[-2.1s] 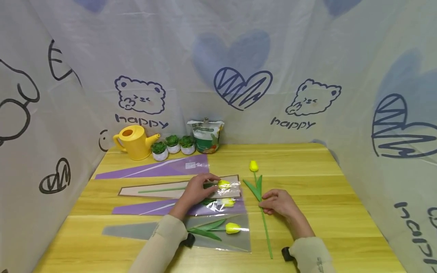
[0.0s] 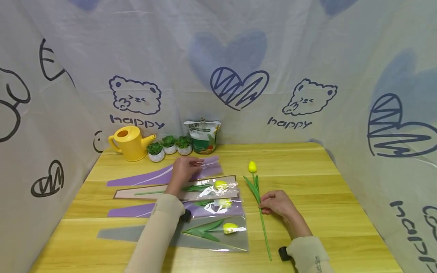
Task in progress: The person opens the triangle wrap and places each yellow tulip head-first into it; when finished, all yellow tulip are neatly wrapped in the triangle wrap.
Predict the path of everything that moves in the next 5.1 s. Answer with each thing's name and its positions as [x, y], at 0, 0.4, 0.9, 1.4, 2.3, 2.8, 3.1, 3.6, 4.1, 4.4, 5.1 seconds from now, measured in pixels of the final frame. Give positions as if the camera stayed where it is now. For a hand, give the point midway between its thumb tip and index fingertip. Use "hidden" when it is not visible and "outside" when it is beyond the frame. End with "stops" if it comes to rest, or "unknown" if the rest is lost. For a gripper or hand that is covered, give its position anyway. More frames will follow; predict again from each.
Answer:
yellow tulip with green stem: [259, 204] [259, 204] [259, 204] [259, 204] [259, 204] [263, 203] [265, 195] [276, 176] [281, 169] [283, 167] [273, 162]
left hand: [202, 163] [206, 166] [207, 165] [207, 164] [209, 164] [209, 165] [210, 166] stops
right hand: [256, 200] [256, 200] [256, 200] [256, 200] [256, 200] [259, 198] [261, 189] [271, 174] [273, 167] [275, 165] [265, 160]

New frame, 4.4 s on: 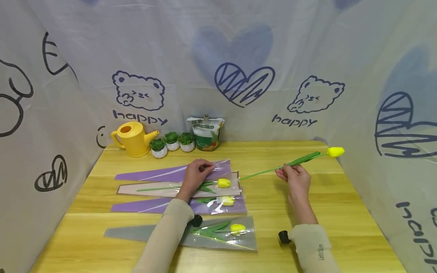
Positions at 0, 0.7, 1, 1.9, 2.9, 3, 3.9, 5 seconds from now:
yellow tulip with green stem: [287, 165] [277, 161] [268, 162] [249, 164] [238, 165] [238, 166] [238, 168] [237, 171]
right hand: [279, 164] [269, 158] [262, 159] [244, 162] [235, 164] [235, 165] [236, 167] [263, 158]

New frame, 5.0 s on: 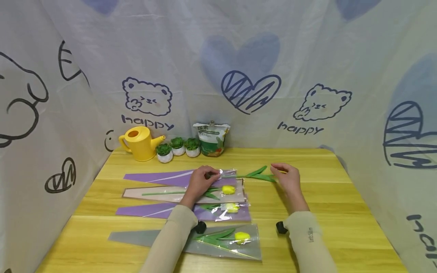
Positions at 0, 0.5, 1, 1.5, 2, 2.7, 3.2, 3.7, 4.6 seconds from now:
yellow tulip with green stem: [242, 177] [241, 177] [241, 177] [240, 177] [232, 176] [221, 175] [215, 176] [209, 176] [205, 176]
right hand: [268, 165] [272, 171] [269, 176] [268, 174] [260, 173] [248, 173] [243, 173] [238, 173] [247, 168]

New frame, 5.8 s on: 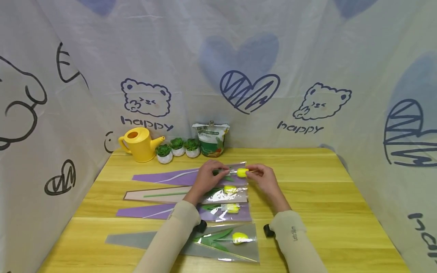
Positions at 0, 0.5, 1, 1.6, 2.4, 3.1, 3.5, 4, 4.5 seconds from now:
yellow tulip with green stem: [201, 176] [200, 176] [201, 176] [196, 177] [193, 177] stops
left hand: [227, 169] [229, 168] [221, 170] [222, 169] [221, 167] [222, 170] [211, 169] [209, 169] [206, 165]

